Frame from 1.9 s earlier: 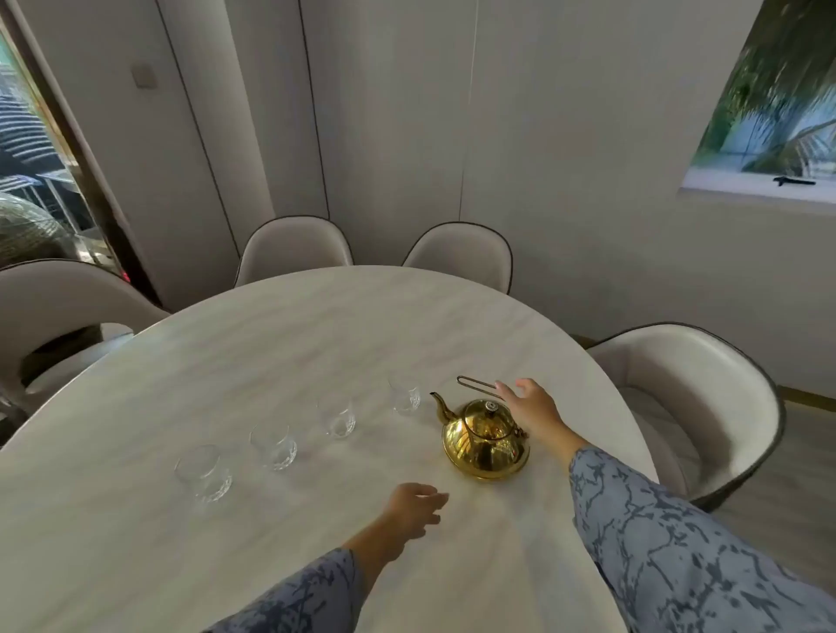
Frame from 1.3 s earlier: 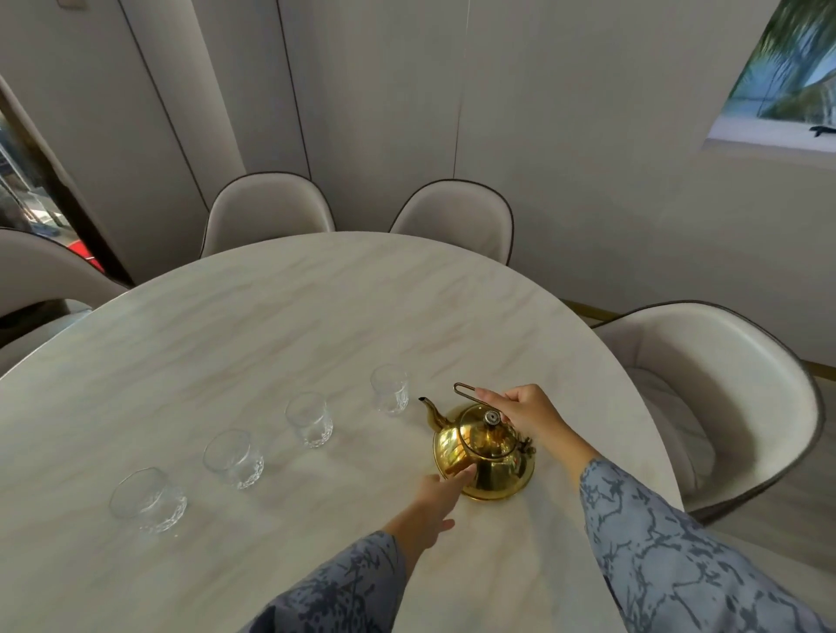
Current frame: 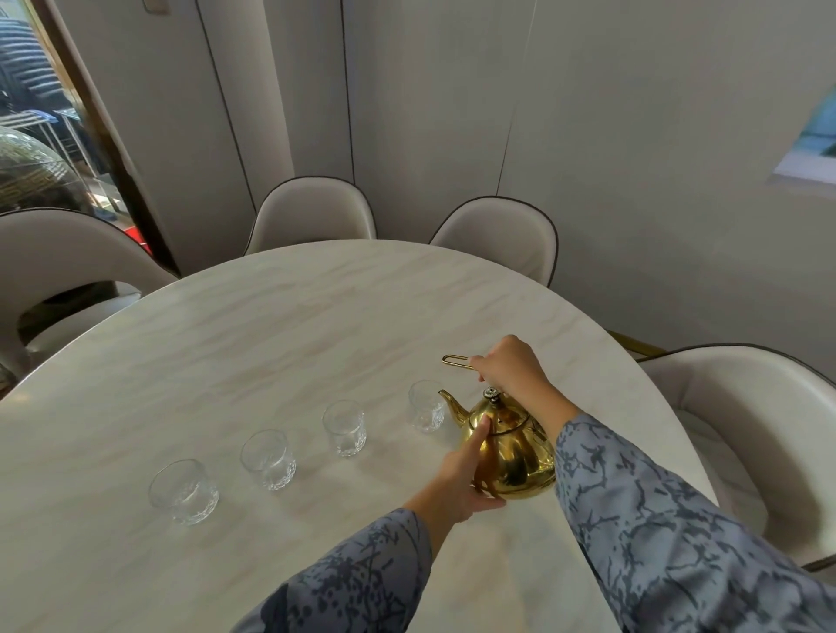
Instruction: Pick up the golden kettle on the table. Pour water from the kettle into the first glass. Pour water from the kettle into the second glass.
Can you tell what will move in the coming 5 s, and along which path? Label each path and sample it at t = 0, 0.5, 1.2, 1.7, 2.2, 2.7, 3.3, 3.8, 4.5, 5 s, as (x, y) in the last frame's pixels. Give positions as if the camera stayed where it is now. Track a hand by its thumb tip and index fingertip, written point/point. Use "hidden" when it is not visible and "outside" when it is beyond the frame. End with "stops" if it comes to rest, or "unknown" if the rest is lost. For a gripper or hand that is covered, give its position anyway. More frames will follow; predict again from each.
golden kettle: (509, 450) (512, 440) (520, 424) (524, 422) (524, 424) (516, 430) (507, 446) (475, 448) (427, 445) (431, 440)
left hand: (496, 414)/(486, 447) (500, 406)/(489, 445) (508, 392)/(499, 432) (512, 388)/(501, 429) (512, 390)/(502, 432) (504, 396)/(491, 436) (497, 416)/(475, 442) (460, 416)/(446, 442) (410, 417)/(412, 455) (412, 410)/(409, 445)
right hand: (474, 359)/(483, 374) (470, 353)/(479, 357) (473, 338)/(481, 344) (477, 336)/(483, 342) (476, 337)/(481, 344) (472, 347)/(476, 354) (482, 357)/(485, 379) (437, 356)/(445, 382) (370, 362)/(382, 371) (372, 364)/(382, 370)

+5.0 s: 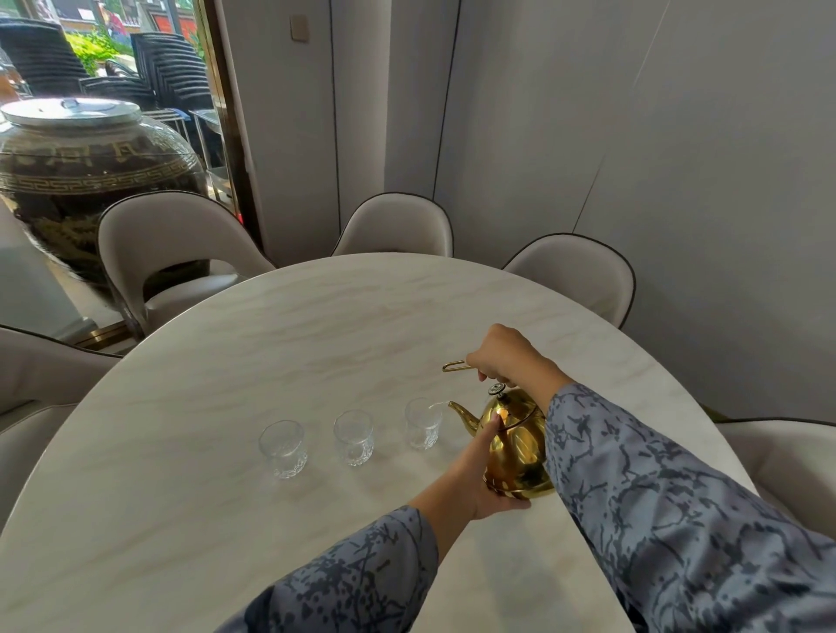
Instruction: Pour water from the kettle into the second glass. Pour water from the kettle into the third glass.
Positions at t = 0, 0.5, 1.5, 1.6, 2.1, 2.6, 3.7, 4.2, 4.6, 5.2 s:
golden kettle: (520, 445) (524, 438) (531, 433) (527, 434) (517, 443) (507, 455) (429, 460) (430, 457) (433, 451) (434, 450)
left hand: (512, 413)/(493, 448) (514, 405)/(499, 443) (516, 400)/(499, 435) (514, 403)/(495, 435) (505, 413)/(490, 445) (495, 425)/(484, 454) (418, 432)/(415, 466) (416, 426)/(419, 464) (417, 421)/(422, 458) (418, 421)/(412, 456)
right hand: (477, 366)/(483, 373) (478, 357)/(482, 369) (481, 347)/(485, 364) (481, 351)/(484, 367) (474, 365)/(478, 378) (475, 372)/(479, 385) (386, 379)/(393, 394) (386, 378)/(390, 388) (389, 368)/(394, 379) (390, 366)/(393, 377)

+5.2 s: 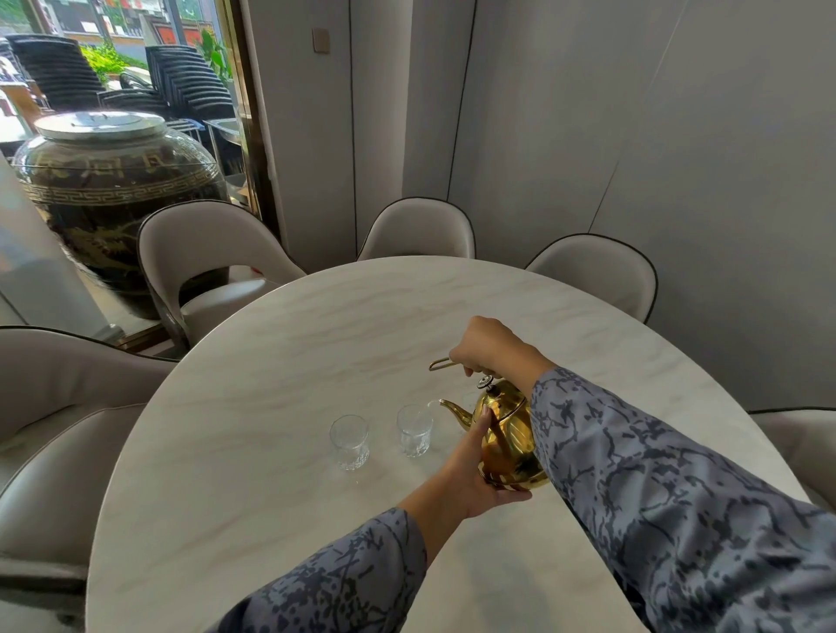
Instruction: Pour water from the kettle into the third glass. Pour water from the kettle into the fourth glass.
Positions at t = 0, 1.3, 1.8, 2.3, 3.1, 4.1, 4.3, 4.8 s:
golden kettle: (512, 435) (499, 441) (488, 454) (481, 458) (437, 462) (425, 442) (427, 443) (432, 443)
left hand: (499, 408)/(485, 443) (487, 410)/(473, 445) (478, 425)/(466, 458) (469, 430)/(458, 452) (421, 435)/(420, 467) (409, 413)/(408, 450) (411, 414)/(414, 451) (417, 415)/(415, 452)
right hand: (465, 359)/(470, 369) (456, 366)/(459, 380) (448, 381)/(452, 393) (454, 375)/(457, 397) (393, 382)/(399, 400) (379, 371)/(378, 385) stops

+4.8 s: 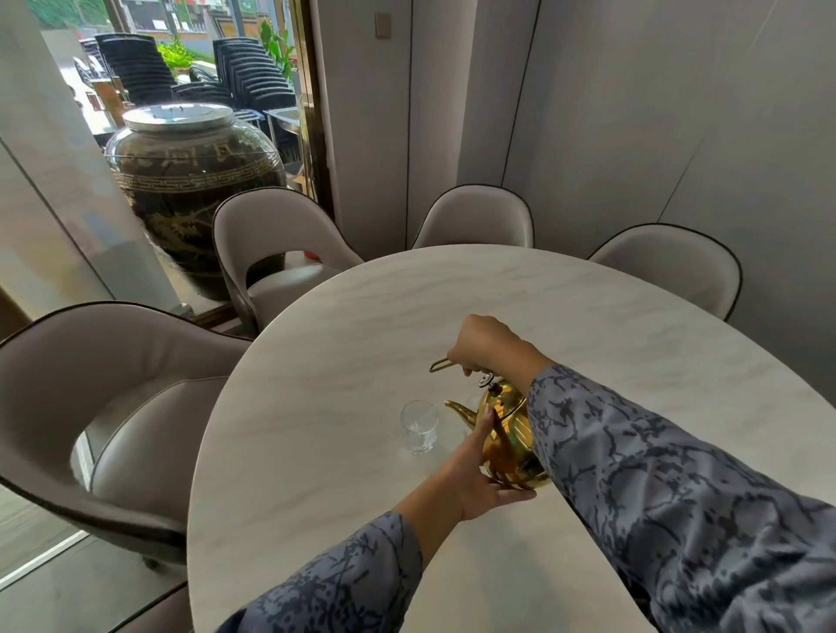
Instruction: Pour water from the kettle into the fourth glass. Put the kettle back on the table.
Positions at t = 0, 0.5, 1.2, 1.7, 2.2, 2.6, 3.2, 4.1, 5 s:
golden kettle: (516, 435) (519, 430) (521, 427) (518, 453) (570, 486) (684, 547) (790, 539) (781, 496) (788, 512)
left hand: (504, 405)/(492, 441) (505, 401)/(496, 438) (507, 400)/(498, 434) (506, 420)/(486, 447) (552, 458)/(504, 471) (653, 506)/(587, 505) (736, 513)/(693, 515) (754, 507)/(710, 495) (634, 482)/(604, 470)
right hand: (464, 359)/(469, 371) (462, 353)/(468, 367) (466, 349)/(471, 364) (478, 368)/(485, 389) (552, 388)/(567, 422) (667, 431)/(680, 473) (776, 444)/(784, 483) (764, 429)/(777, 464) (720, 473)/(729, 455)

